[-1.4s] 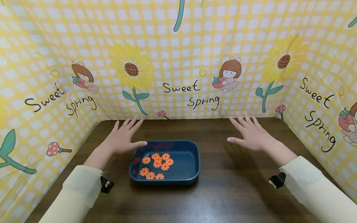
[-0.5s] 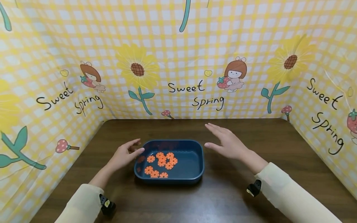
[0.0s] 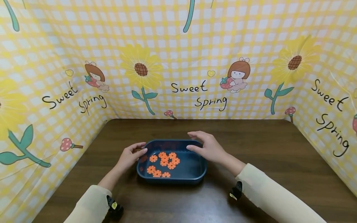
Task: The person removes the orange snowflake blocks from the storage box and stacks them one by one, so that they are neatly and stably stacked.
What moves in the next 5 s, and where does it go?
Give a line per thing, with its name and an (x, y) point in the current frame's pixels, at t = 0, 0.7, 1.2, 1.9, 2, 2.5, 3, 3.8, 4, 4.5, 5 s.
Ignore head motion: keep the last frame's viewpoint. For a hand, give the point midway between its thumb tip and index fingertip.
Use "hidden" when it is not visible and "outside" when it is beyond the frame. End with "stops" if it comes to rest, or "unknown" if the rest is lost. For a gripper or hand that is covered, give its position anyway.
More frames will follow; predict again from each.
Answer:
right hand: (181, 140) (168, 149) (169, 158) (169, 161) (170, 161) (170, 162) (169, 162) (170, 162) (169, 162) (169, 158) (167, 154)

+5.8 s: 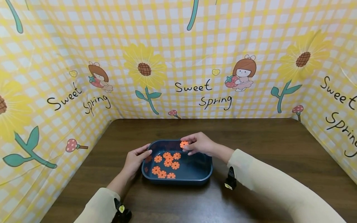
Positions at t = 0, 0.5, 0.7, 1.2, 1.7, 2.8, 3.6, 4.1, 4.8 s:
orange snowflake block: (184, 144) (197, 137) (202, 135) (216, 132) (227, 137) (232, 145) stops
right hand: (177, 143) (189, 135) (194, 133) (209, 132) (219, 136) (224, 144) (224, 144) (222, 138) (197, 136)

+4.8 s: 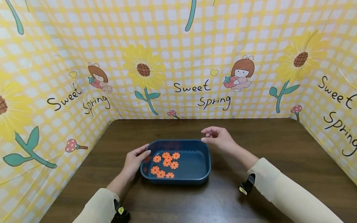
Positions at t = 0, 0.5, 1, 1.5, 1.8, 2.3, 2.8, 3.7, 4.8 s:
orange snowflake block: (174, 165) (174, 165) (174, 165) (174, 165) (174, 165) (174, 166) (175, 165) (177, 154) (219, 133)
right hand: (195, 135) (177, 146) (167, 157) (166, 163) (167, 165) (168, 166) (168, 165) (170, 153) (211, 133)

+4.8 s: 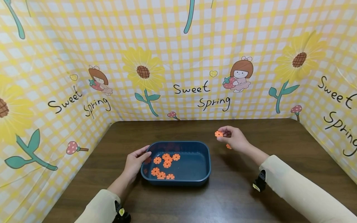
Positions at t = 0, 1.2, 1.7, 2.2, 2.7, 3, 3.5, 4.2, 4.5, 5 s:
orange snowflake block: (219, 134) (230, 144) stops
right hand: (211, 134) (222, 144) (222, 145) (222, 145) (222, 144) (220, 137) (197, 135) (167, 153) (162, 162) (164, 174)

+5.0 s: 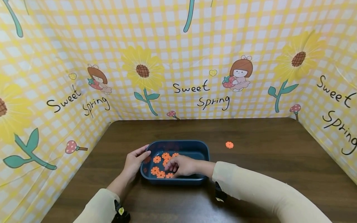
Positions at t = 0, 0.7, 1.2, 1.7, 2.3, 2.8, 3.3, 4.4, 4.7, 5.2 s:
orange snowflake block: (170, 176) (170, 175) (171, 173) (172, 173) (172, 173) (172, 173) (171, 173) (179, 152) (188, 143) (209, 135)
right hand: (163, 173) (164, 174) (165, 172) (166, 172) (166, 172) (166, 172) (164, 171) (172, 152) (181, 144) (202, 136)

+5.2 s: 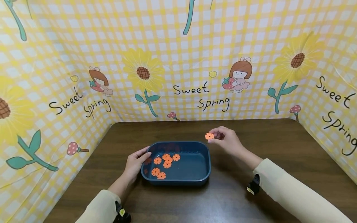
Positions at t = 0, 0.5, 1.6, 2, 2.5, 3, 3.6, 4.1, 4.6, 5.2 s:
orange snowflake block: (209, 136) (225, 138) (230, 145) stops
right hand: (203, 137) (218, 138) (223, 144) (222, 144) (222, 145) (222, 141) (203, 137) (175, 147) (160, 159) (153, 172)

